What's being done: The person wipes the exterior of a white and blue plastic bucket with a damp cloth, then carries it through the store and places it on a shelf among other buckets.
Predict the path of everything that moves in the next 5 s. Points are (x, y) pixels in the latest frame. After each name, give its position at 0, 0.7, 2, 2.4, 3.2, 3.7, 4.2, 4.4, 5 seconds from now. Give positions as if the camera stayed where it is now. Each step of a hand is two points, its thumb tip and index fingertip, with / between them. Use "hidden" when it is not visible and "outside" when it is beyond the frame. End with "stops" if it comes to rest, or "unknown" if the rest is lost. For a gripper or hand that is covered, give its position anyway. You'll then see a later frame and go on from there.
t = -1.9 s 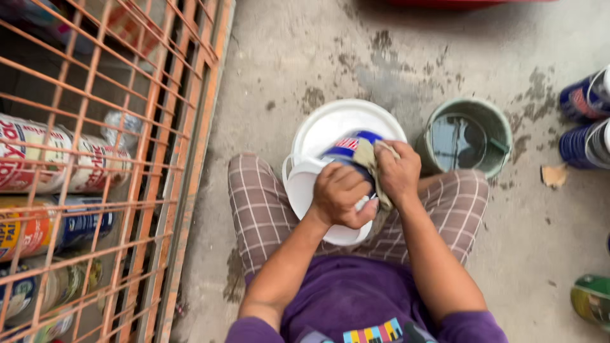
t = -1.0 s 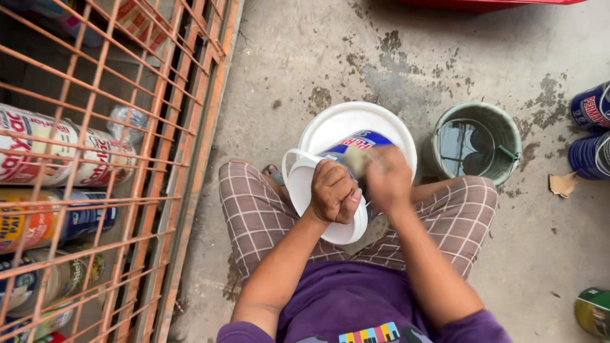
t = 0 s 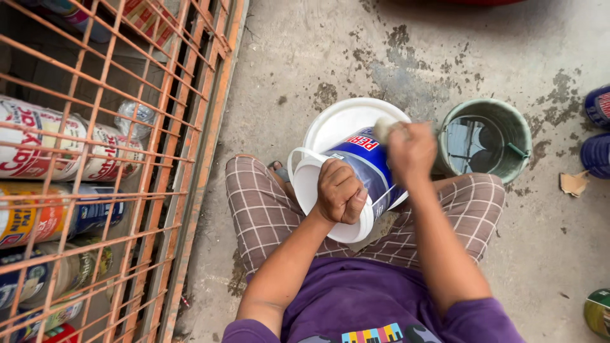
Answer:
beige cloth: (387, 131) (400, 131) (372, 138) (378, 143) (389, 164) (390, 134) (353, 154) (387, 127) (372, 141)
left hand: (364, 193)/(355, 194) (356, 196)/(350, 198) (380, 244)/(402, 206) (381, 208)/(382, 189) (383, 199)/(361, 197) (354, 199)/(343, 192) (366, 215)/(353, 204) (365, 222)/(353, 212) (366, 225)/(354, 215)
right hand: (396, 130)/(401, 128) (409, 123)/(409, 123) (383, 130)/(385, 126) (389, 136)/(390, 131) (402, 156)/(401, 152) (398, 134)/(407, 131) (363, 151)/(371, 143) (396, 122)/(400, 123) (381, 136)/(391, 139)

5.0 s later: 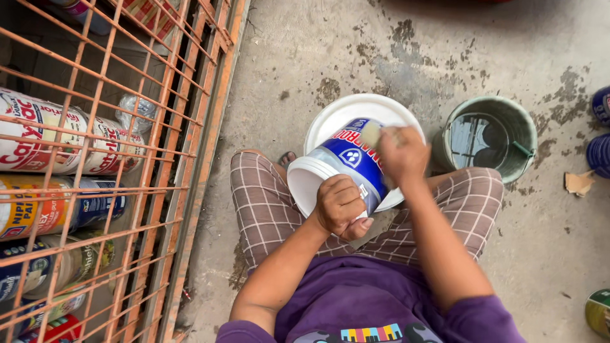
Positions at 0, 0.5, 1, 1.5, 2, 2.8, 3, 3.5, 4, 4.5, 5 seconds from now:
white and blue plastic paint bucket: (347, 171) (347, 170) (345, 172) (354, 181) (351, 182) (353, 185) (352, 183) (355, 185) (356, 186) (357, 192) (352, 189)
beige cloth: (376, 136) (361, 147) (372, 132) (391, 169) (352, 170) (378, 142) (349, 170) (394, 127) (343, 163) (374, 132) (363, 155)
left hand: (369, 222)/(357, 212) (380, 220)/(364, 210) (351, 168)/(341, 161) (367, 194)/(353, 192) (359, 206)/(353, 200) (366, 213)/(355, 209) (366, 211)/(351, 210) (375, 218)/(364, 214) (381, 222)/(365, 219) stops
right hand: (384, 132)/(395, 135) (373, 144)/(378, 135) (382, 124)/(386, 121) (402, 165)/(404, 161) (360, 169)/(370, 161) (391, 136)/(402, 136) (352, 173)/(355, 166) (403, 122)/(407, 122) (348, 161)/(350, 157) (380, 126)/(386, 120) (374, 150)/(384, 147)

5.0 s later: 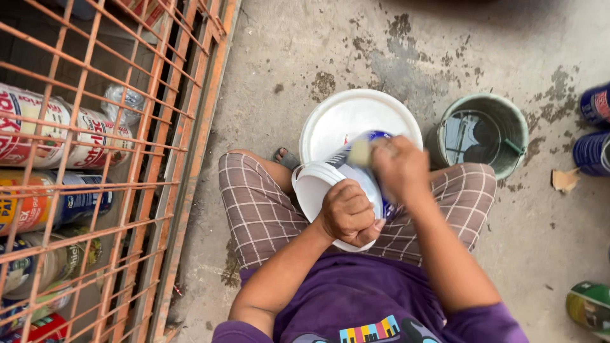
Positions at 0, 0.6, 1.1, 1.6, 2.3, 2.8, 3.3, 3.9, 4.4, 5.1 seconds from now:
beige cloth: (362, 152) (361, 165) (371, 152) (356, 161) (379, 150) (363, 168) (390, 139) (362, 163) (392, 132) (393, 133)
left hand: (383, 222)/(366, 220) (379, 219)/(363, 217) (384, 214)/(367, 214) (388, 215)/(371, 215) (362, 186)/(347, 182) (375, 211)/(360, 197) (374, 210)/(360, 202) (377, 209)/(363, 203) (377, 207)/(362, 203) (371, 200)/(358, 199)
right hand: (373, 148)/(384, 145) (377, 159)/(382, 160) (385, 151)/(392, 149) (363, 155)/(365, 148) (390, 140)/(392, 137) (367, 171)/(371, 161) (402, 135)/(410, 134) (372, 159)/(382, 152) (401, 129)/(409, 126) (403, 128)/(408, 126)

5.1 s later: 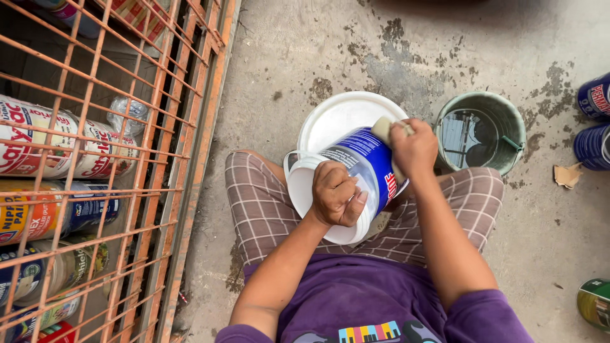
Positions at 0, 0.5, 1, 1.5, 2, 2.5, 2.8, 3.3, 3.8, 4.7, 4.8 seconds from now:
white and blue plastic paint bucket: (347, 179) (346, 180) (346, 181) (348, 181) (340, 188) (350, 187) (350, 183) (353, 189) (355, 177) (349, 167) (347, 165)
beige cloth: (385, 131) (350, 163) (393, 129) (390, 130) (357, 139) (370, 134) (369, 136) (373, 137) (394, 165) (395, 136) (373, 147)
left hand: (363, 195)/(352, 196) (362, 195)/(348, 199) (364, 188)/(352, 192) (361, 184)/(352, 188) (358, 185)/(350, 190) (379, 168)/(367, 177) (368, 186)/(363, 172) (378, 175)/(367, 168) (390, 194)/(367, 193) (369, 186)/(358, 192) (372, 187)/(359, 191)
right hand: (394, 127)/(399, 124) (354, 166)/(359, 161) (404, 124)/(408, 124) (400, 122)/(404, 121) (363, 137)/(361, 130) (377, 132)/(377, 126) (376, 132)/(376, 127) (381, 133)/(382, 128) (402, 165)/(404, 159) (401, 135)/(403, 132) (374, 150)/(376, 145)

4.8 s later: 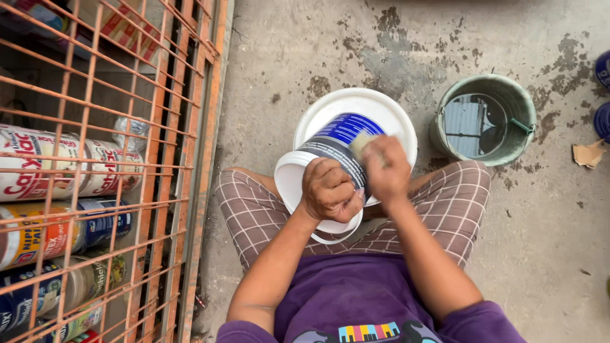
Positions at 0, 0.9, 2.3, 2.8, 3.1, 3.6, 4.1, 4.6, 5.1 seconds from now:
white and blue plastic paint bucket: (334, 168) (328, 173) (330, 175) (325, 172) (324, 176) (322, 176) (323, 175) (327, 172) (331, 179)
beige cloth: (364, 146) (370, 122) (394, 123) (343, 155) (350, 149) (346, 157) (348, 154) (350, 154) (373, 126)
left hand: (360, 188)/(348, 193) (358, 205)/(346, 198) (359, 213)/(344, 210) (358, 213)/(345, 209) (364, 218)/(352, 213) (355, 212)/(344, 209) (359, 209)/(349, 206) (363, 215)/(352, 209) (365, 213)/(356, 209)
right hand: (366, 148)/(367, 143) (377, 118)/(379, 113) (385, 119)/(390, 116) (354, 178)/(340, 167) (345, 157)/(339, 132) (358, 164)/(349, 145) (347, 169)/(340, 146) (343, 159)/(343, 142) (368, 117)/(373, 110)

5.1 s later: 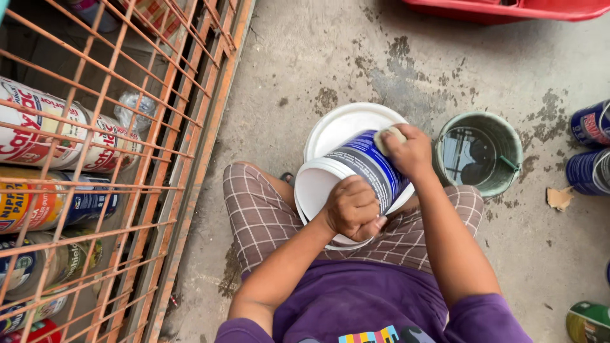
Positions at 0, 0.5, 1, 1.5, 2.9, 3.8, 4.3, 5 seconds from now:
white and blue plastic paint bucket: (353, 183) (359, 179) (356, 177) (353, 179) (354, 178) (364, 178) (364, 178) (359, 180)
beige cloth: (387, 140) (408, 149) (400, 167) (374, 174) (386, 136) (379, 177) (396, 141) (385, 173)
left hand: (384, 219)/(372, 215) (371, 150)/(359, 152) (381, 199)/(368, 195) (366, 203)/(359, 202) (376, 209)/(368, 207) (385, 209)/(366, 206) (383, 219)/(375, 211) (385, 204)/(371, 202)
right hand: (384, 132)/(389, 126) (407, 143)/(411, 135) (400, 165)/(404, 154) (372, 180)/(376, 165) (382, 133)/(385, 127) (375, 184)/(372, 172) (394, 134)/(397, 132) (396, 167)/(382, 159)

